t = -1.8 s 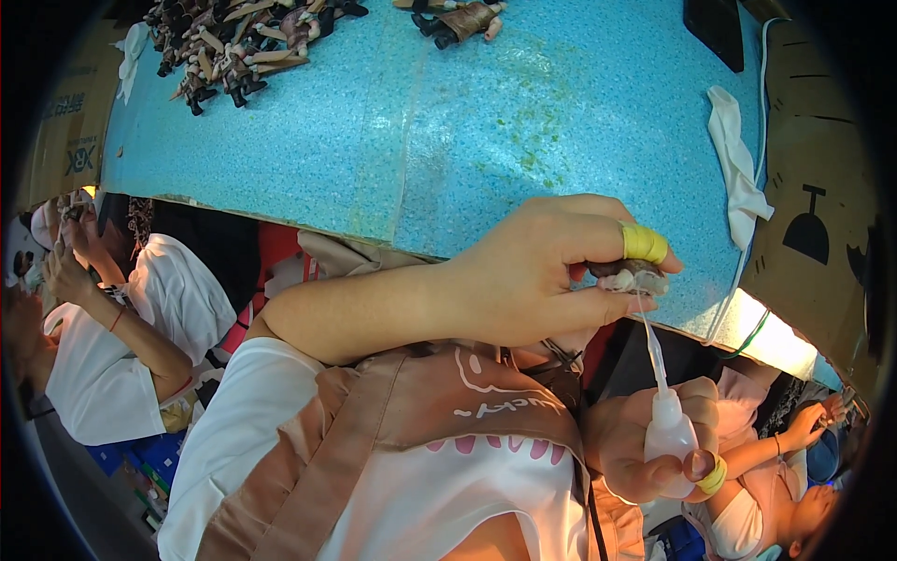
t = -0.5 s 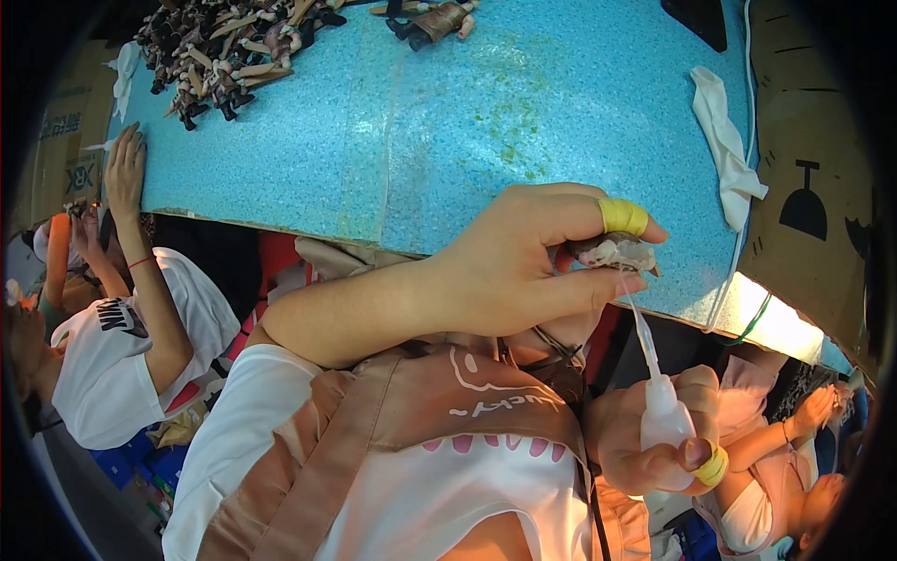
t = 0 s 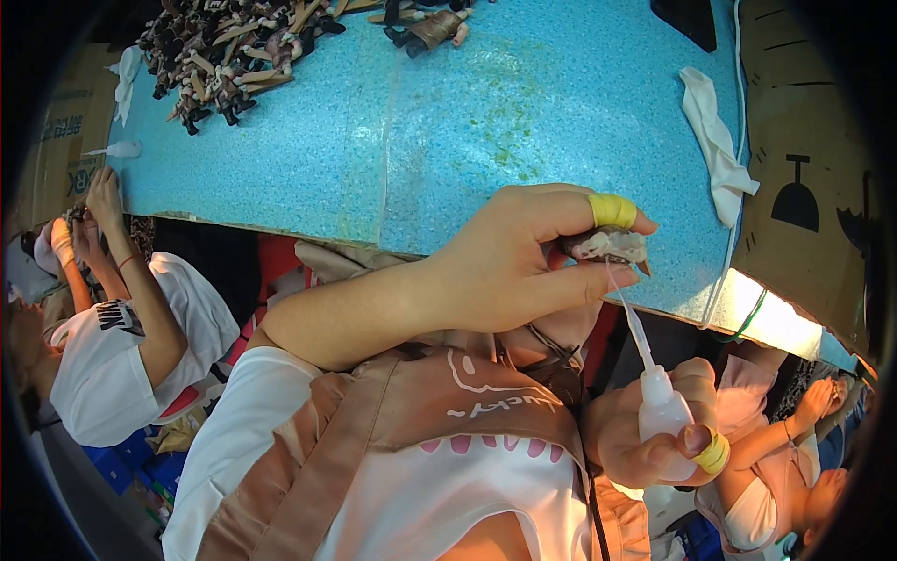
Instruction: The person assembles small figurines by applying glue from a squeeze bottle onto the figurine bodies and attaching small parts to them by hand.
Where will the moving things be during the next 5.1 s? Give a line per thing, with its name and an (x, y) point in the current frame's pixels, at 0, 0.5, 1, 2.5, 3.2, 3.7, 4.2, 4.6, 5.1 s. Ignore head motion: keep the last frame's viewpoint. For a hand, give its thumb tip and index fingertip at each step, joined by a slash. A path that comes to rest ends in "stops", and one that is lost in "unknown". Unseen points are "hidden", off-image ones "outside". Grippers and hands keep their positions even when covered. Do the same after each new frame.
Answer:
translucent glue squeeze bottle: (664, 418) (695, 252) (683, 193) stops
small brown figurine with sword: (605, 247) (563, 225) (542, 214) (548, 213) (579, 240) (616, 284) (626, 290) (623, 288) (618, 287)
small beige figurine collar piece: hidden hidden hidden hidden (757, 351) (672, 304) (670, 301) (660, 295) (643, 302)
left hand: (610, 286)/(641, 231) (570, 256)/(565, 187) (548, 242)/(538, 170) (552, 241)/(539, 177) (568, 271)/(584, 213) (604, 320)/(622, 265) (609, 319)/(629, 269) (608, 319)/(629, 268) (603, 309)/(627, 268)
right hand: (659, 454)/(684, 426) (667, 269)/(695, 235) (746, 299)/(781, 320) (795, 147)/(797, 133) (769, 358)/(774, 339) (654, 320)/(688, 301) (648, 317)/(687, 310) (642, 311)/(683, 304) (627, 316)/(659, 317)

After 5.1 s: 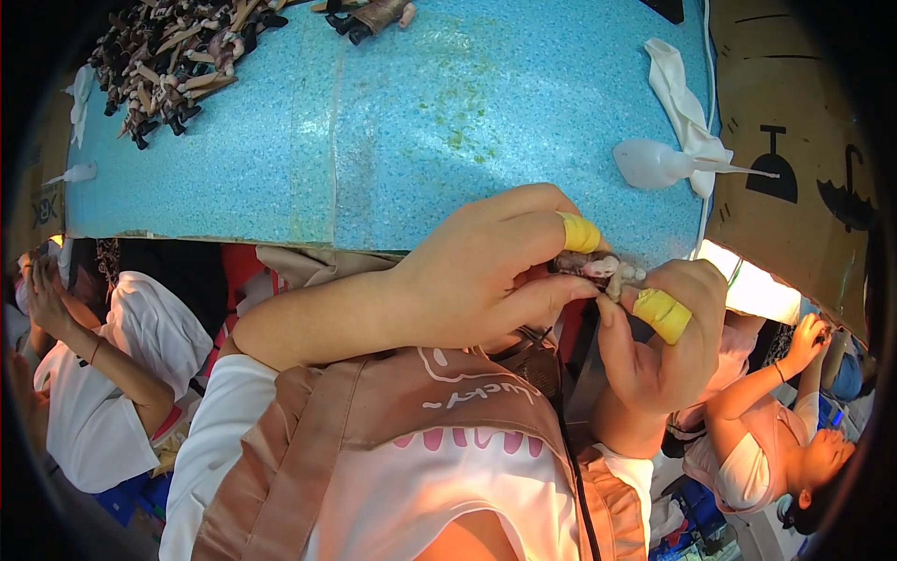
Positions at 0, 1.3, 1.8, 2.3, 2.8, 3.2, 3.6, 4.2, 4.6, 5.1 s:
small brown figurine with sword: (589, 266) (576, 273) (583, 250) (593, 249) (579, 250) (575, 254) stops
small beige figurine collar piece: (617, 280) hidden (606, 265) (605, 217) (592, 220) (589, 227) stops
left hand: (574, 290)/(597, 246) (553, 291)/(588, 252) (575, 263)/(601, 232) (564, 312)/(590, 201) (559, 329)/(581, 215) (554, 332)/(580, 219) (552, 330)/(577, 219) (553, 332)/(573, 225) stops
right hand: (600, 295)/(634, 296) (593, 295)/(610, 273) (598, 292)/(627, 263) (565, 302)/(622, 210) (564, 324)/(607, 212) (565, 328)/(603, 221) stops

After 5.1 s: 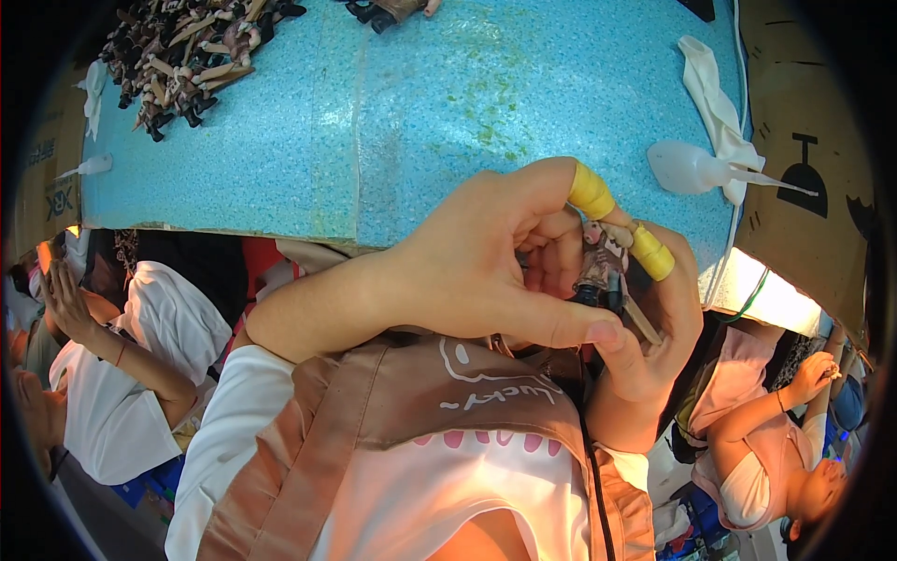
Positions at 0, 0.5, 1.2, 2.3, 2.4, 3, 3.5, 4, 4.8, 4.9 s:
translucent glue squeeze bottle: (685, 167) (685, 167) (685, 167) (699, 240) (705, 245) (674, 423) (672, 419) (677, 418) (685, 416) (687, 421)
small brown figurine with sword: (603, 259) (601, 260) (592, 325) hidden hidden hidden hidden hidden hidden hidden
small brown figurine with sword: (397, 7) (397, 7) (397, 7) outside (468, 17) (618, 216) (619, 221) (621, 223) (614, 219) (614, 217)
small beige figurine collar piece: (617, 233) (615, 233) (609, 292) hidden hidden hidden hidden hidden hidden hidden
left hand: (576, 341)/(603, 228) (576, 343)/(605, 226) (561, 402)/(611, 266) (427, 36)/outside (455, 51)/(484, 23) (620, 253)/(630, 197) (620, 260)/(634, 202) (621, 260)/(636, 201) (611, 253)/(630, 202) (613, 253)/(628, 201)
right hand: (587, 337)/(635, 227) (600, 352)/(626, 230) (558, 389)/(641, 284) (667, 261)/(722, 221) (690, 281)/(732, 223) (674, 447)/(709, 425) (672, 458)/(703, 434) (676, 468)/(702, 438) (685, 453)/(713, 427) (687, 458)/(716, 431)

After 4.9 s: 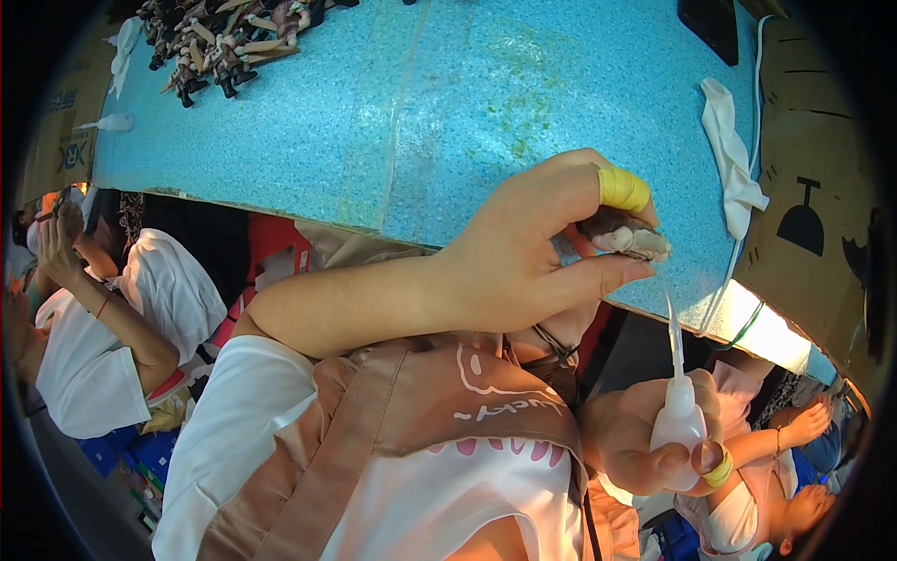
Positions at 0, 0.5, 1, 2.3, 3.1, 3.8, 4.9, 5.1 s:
translucent glue squeeze bottle: (680, 429) (668, 419) (709, 404) (701, 195) stops
small brown figurine with sword: (625, 236) (626, 233) (629, 231) (584, 216) (632, 327) (625, 309) (620, 318) (615, 313)
small beige figurine collar piece: hidden hidden hidden hidden (667, 327) (653, 313) hidden hidden
left hand: (620, 270)/(639, 223) (616, 269)/(631, 219) (609, 267)/(625, 212) (549, 217)/(567, 161) (600, 339)/(632, 296) (599, 332)/(635, 288) (583, 324)/(641, 290) (577, 317)/(632, 288)
right hand: (677, 467)/(705, 443) (646, 448)/(683, 441) (705, 426)/(733, 381) (778, 234)/(779, 238) (640, 339)/(679, 336) (633, 338)/(667, 325) (623, 327)/(648, 319) (618, 320)/(641, 310)

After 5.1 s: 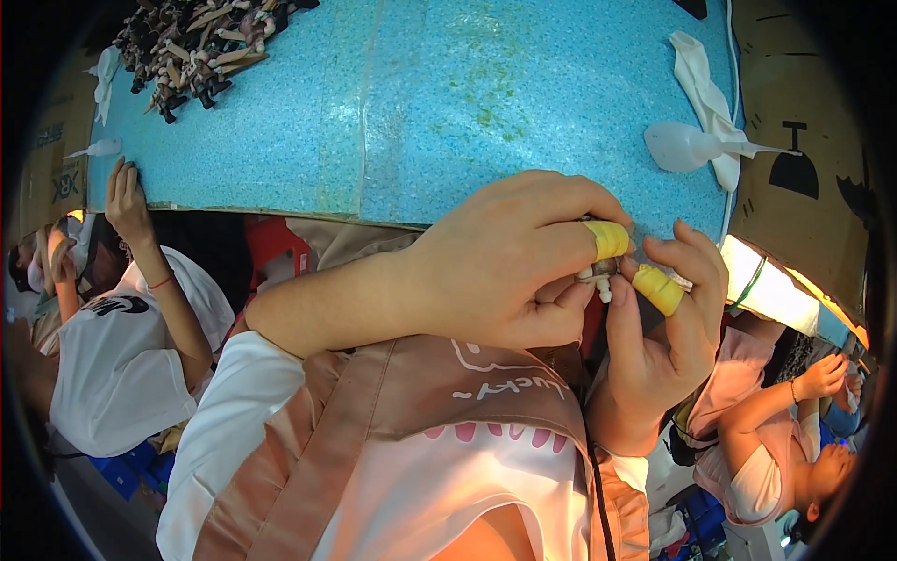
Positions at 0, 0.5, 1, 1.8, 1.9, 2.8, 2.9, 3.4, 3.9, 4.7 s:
small brown figurine with sword: (603, 271) (619, 257) (605, 275) (622, 275) (621, 280) (620, 267) (621, 265) (640, 256) (630, 269) (625, 279)
small beige figurine collar piece: hidden (637, 259) (635, 252) (633, 247) (635, 252) (634, 242) (635, 240) (663, 227) (649, 237) (641, 250)
left hand: (567, 283)/(621, 246) (590, 279)/(629, 229) (599, 316)/(643, 218) (579, 357)/(620, 236) (579, 362)/(623, 236) (593, 346)/(622, 227) (593, 344)/(623, 225) (598, 326)/(646, 201) (598, 347)/(631, 218) (597, 361)/(632, 233)
right hand: (612, 283)/(633, 270) (619, 277)/(641, 265) (626, 284)/(646, 245) (583, 348)/(645, 234) (589, 357)/(646, 237) (594, 340)/(645, 231) (602, 339)/(645, 229) (627, 320)/(673, 206) (650, 337)/(656, 219) (602, 366)/(653, 238)

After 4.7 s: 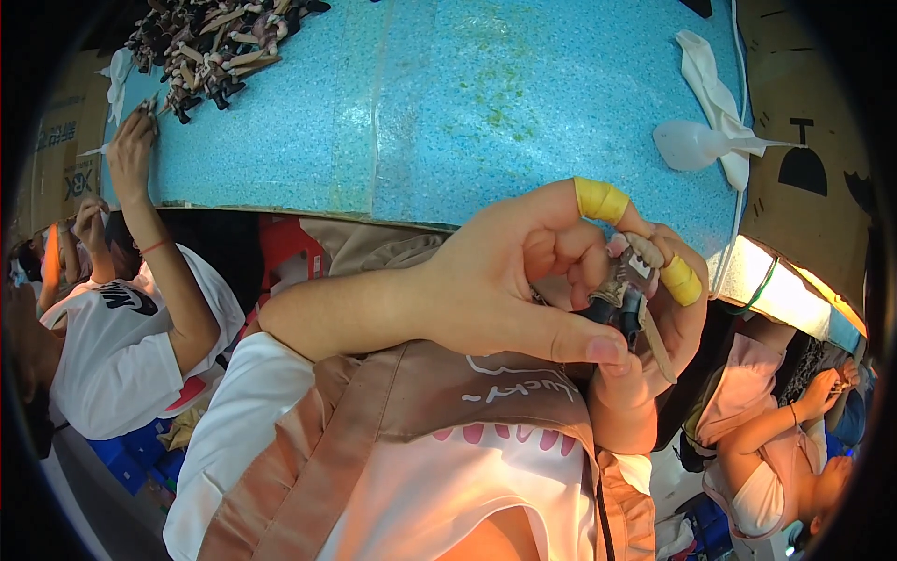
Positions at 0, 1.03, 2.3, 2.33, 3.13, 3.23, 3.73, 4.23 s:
translucent glue squeeze bottle: (691, 144) (737, 249) (703, 402) (703, 402) (706, 398) (706, 396) (763, 312) (718, 170)
small brown figurine with sword: (628, 279) (602, 249) (607, 274) (608, 274) (611, 277) (612, 276) (607, 288) (601, 297)
small beige figurine collar piece: (645, 250) (614, 202) (632, 236) (632, 237) (635, 241) (636, 241) (629, 247) (610, 258)
left hand: (598, 361)/(636, 233) (591, 349)/(637, 175) (578, 357)/(644, 186) (579, 356)/(646, 188) (577, 370)/(639, 183) (576, 371)/(642, 185) (571, 382)/(649, 234) (575, 394)/(648, 253)
right hand: (604, 366)/(658, 239) (731, 278)/(761, 219) (720, 448)/(739, 408) (721, 448)/(740, 409) (725, 449)/(750, 408) (727, 447)/(750, 407) (767, 361)/(769, 285) (701, 178)/(732, 168)

